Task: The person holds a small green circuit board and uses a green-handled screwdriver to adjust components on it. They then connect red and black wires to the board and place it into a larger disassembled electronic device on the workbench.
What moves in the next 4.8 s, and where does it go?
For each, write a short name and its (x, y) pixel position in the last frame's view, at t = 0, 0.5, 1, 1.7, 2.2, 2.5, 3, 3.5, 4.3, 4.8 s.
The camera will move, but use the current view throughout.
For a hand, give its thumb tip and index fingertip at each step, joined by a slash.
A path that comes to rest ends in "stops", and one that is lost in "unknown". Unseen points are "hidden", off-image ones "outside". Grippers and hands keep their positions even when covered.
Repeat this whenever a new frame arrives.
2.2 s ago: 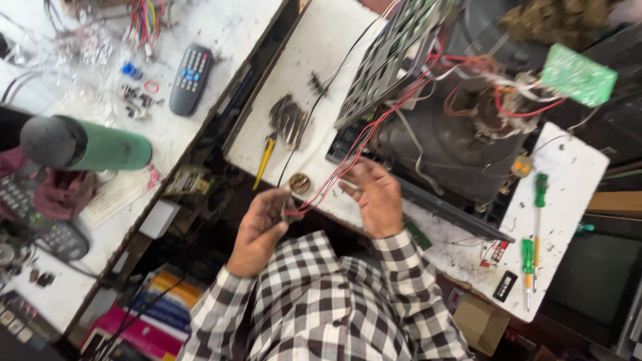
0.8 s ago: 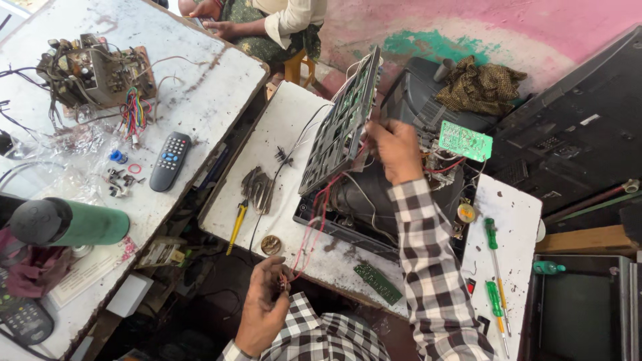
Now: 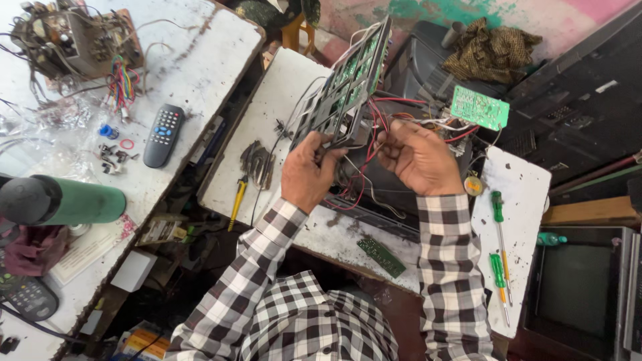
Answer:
small green circuit board: hidden hidden (289, 259) (360, 253) (389, 262) (392, 255) (388, 247) (372, 232) (368, 226) (360, 224)
thin red wires: (371, 150) (362, 187) (365, 188) (395, 211) (426, 205) (433, 200) (417, 193) (384, 185) (385, 186) (397, 189)
large circuit board in black plastic frame: (346, 88) (340, 100) (342, 125) stops
left hand: (340, 149)/(330, 140) (319, 164)/(309, 151) (283, 285)/(308, 284) (338, 253)/(348, 227) (382, 253)/(403, 257) (380, 268)/(398, 238) (375, 256)/(388, 236) (377, 244)/(374, 223) (372, 234)/(370, 215) (355, 233)/(360, 213)
right hand: (400, 127)/(392, 130) (376, 168)/(358, 168) (404, 168)/(384, 173) (412, 254)/(381, 230) (449, 275)/(426, 249) (463, 269)/(450, 262) (407, 258)/(417, 249) (386, 243)/(381, 240) (377, 238)/(374, 232) (363, 238)/(367, 230)

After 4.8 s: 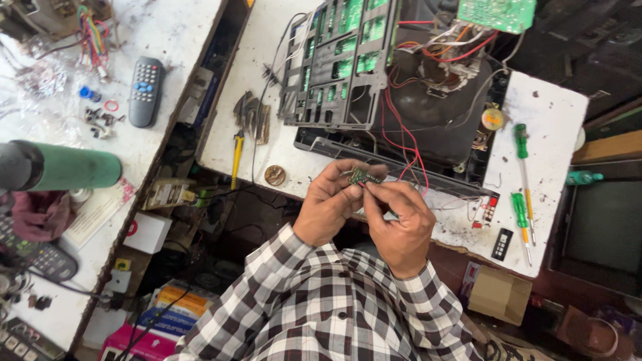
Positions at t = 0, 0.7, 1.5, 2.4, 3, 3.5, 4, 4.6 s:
small green circuit board: (364, 178) (358, 179) (358, 182) (371, 177) (370, 180) (373, 180) (377, 180) (379, 181)
thin red wires: (405, 135) (396, 136) (395, 136) (391, 133) (405, 138) (405, 139) (398, 132) (398, 131)
left hand: (359, 188)/(364, 166) (349, 188)/(352, 167) (353, 191)/(354, 171) (377, 187)/(368, 169) (362, 193)/(366, 169) (363, 191)/(367, 171) (382, 192)/(379, 165) (389, 189)/(382, 168)
right hand: (368, 192)/(372, 184) (361, 193)/(366, 184) (366, 195)/(371, 188) (382, 192)/(376, 185) (369, 194)/(375, 186) (371, 195)/(377, 185) (385, 191)/(380, 183) (389, 193)/(384, 184)

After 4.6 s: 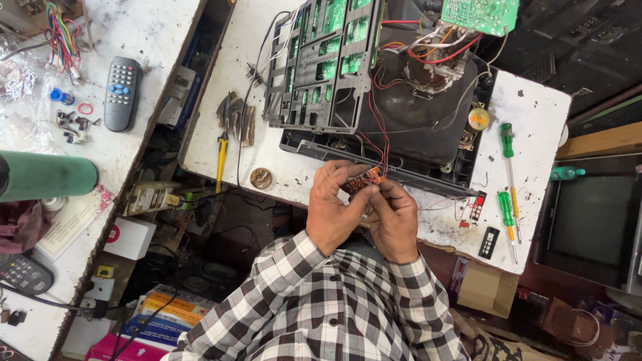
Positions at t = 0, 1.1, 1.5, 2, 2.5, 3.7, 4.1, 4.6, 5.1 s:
small green circuit board: (364, 180) (365, 177) (355, 181) (356, 183) (357, 183) (361, 183) (379, 186) (381, 186) (356, 179)
thin red wires: (382, 130) (385, 133) (393, 138) (394, 141) (392, 141) (381, 141) (373, 136) (374, 136) (387, 141)
left hand: (374, 190)/(366, 169) (369, 189)/(364, 169) (348, 193)/(351, 171) (346, 191)/(347, 171) (347, 191)/(348, 172) (359, 193)/(360, 170) (386, 198)/(378, 174) (387, 198)/(379, 178) (351, 191)/(353, 168)
right hand: (375, 192)/(370, 184) (372, 191)/(369, 185) (357, 198)/(361, 186) (355, 199)/(358, 188) (355, 199)/(359, 188) (368, 198)/(367, 188) (393, 198)/(390, 180) (391, 198)/(389, 181) (361, 195)/(365, 183)

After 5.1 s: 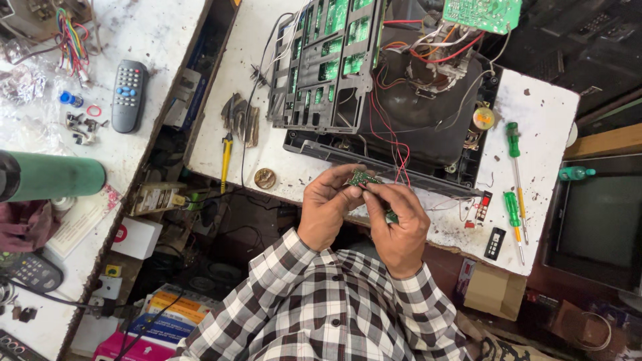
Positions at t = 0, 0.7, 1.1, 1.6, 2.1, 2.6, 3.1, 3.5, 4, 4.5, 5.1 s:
small green circuit board: (362, 178) (356, 179) (355, 179) (356, 183) (356, 185) (334, 188) (323, 173) (302, 148) (312, 153) (312, 159) (315, 169)
thin red wires: (393, 140) (389, 142) (381, 142) (380, 142) (384, 142) (382, 146) (362, 138) (355, 127) (359, 126) (360, 138) (358, 137)
left hand: (357, 190)/(359, 168) (354, 188)/(354, 167) (357, 197)/(353, 168) (359, 199)/(354, 168) (351, 197)/(345, 183) (336, 192)/(330, 185) (326, 171)/(328, 163) (281, 153)/(290, 139) (305, 165)/(303, 140) (307, 164)/(315, 144) (319, 182)/(321, 148)
right hand: (367, 195)/(371, 183) (365, 195)/(369, 184) (367, 193)/(364, 191) (367, 195)/(363, 191) (369, 189)/(367, 182) (349, 201)/(347, 187) (337, 185)/(339, 175) (317, 168)/(320, 151) (314, 174)/(317, 162) (317, 173)/(316, 154) (331, 176)/(325, 170)

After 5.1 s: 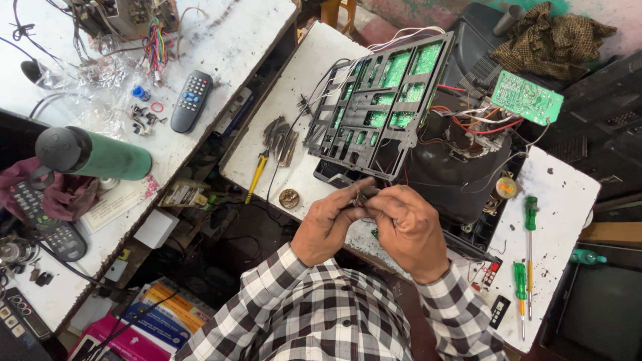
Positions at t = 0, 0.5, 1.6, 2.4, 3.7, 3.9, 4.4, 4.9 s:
small green circuit board: (360, 198) (357, 195) (374, 198) (369, 201) (364, 208) (355, 204) (346, 209) (355, 213)
thin red wires: (406, 178) (418, 174) (400, 184) (410, 179) (410, 181) (406, 185) (408, 189) (400, 190)
left hand: (360, 211)/(370, 181) (355, 206)/(361, 178) (372, 210)/(370, 192) (359, 206)/(364, 197) (364, 220)/(361, 195) (355, 215)/(360, 192) (345, 220)/(354, 200) (351, 224)/(353, 195)
right hand: (373, 207)/(369, 201) (377, 205)/(378, 198) (382, 206)/(374, 201) (377, 206)/(377, 197) (371, 213)/(372, 205) (371, 213)/(370, 201) (361, 226)/(361, 214) (366, 219)/(365, 218)

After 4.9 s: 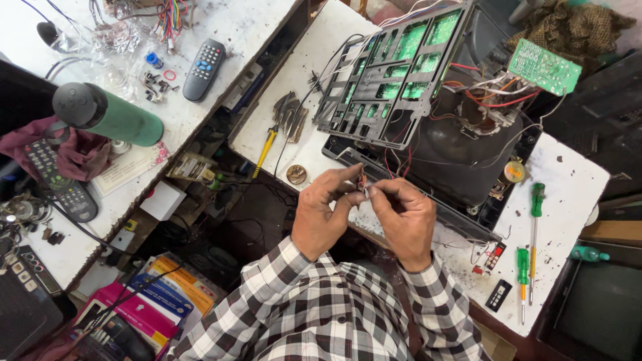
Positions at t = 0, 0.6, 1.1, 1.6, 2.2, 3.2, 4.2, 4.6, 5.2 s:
small green circuit board: (362, 183) (373, 185) (378, 183) (380, 182) (383, 178) (386, 182) (379, 185) (376, 189) (374, 190)
thin red wires: (408, 162) (406, 165) (407, 164) (409, 163) (410, 162) (414, 163) (418, 162) stops
left hand: (357, 195)/(361, 165) (370, 199)/(367, 171) (376, 195)/(371, 186) (371, 196)/(372, 192) (377, 186)/(376, 181) (380, 193)/(377, 181) (375, 192)/(377, 178) (371, 188)/(372, 191) (370, 194)/(373, 192)
right hand: (373, 191)/(372, 190) (382, 193)/(377, 193) (385, 192)/(385, 194) (388, 192)/(385, 192) (388, 191)/(385, 192) (392, 194)/(393, 189) (386, 196)/(383, 189) (380, 198)/(380, 186) (379, 201)/(381, 191)

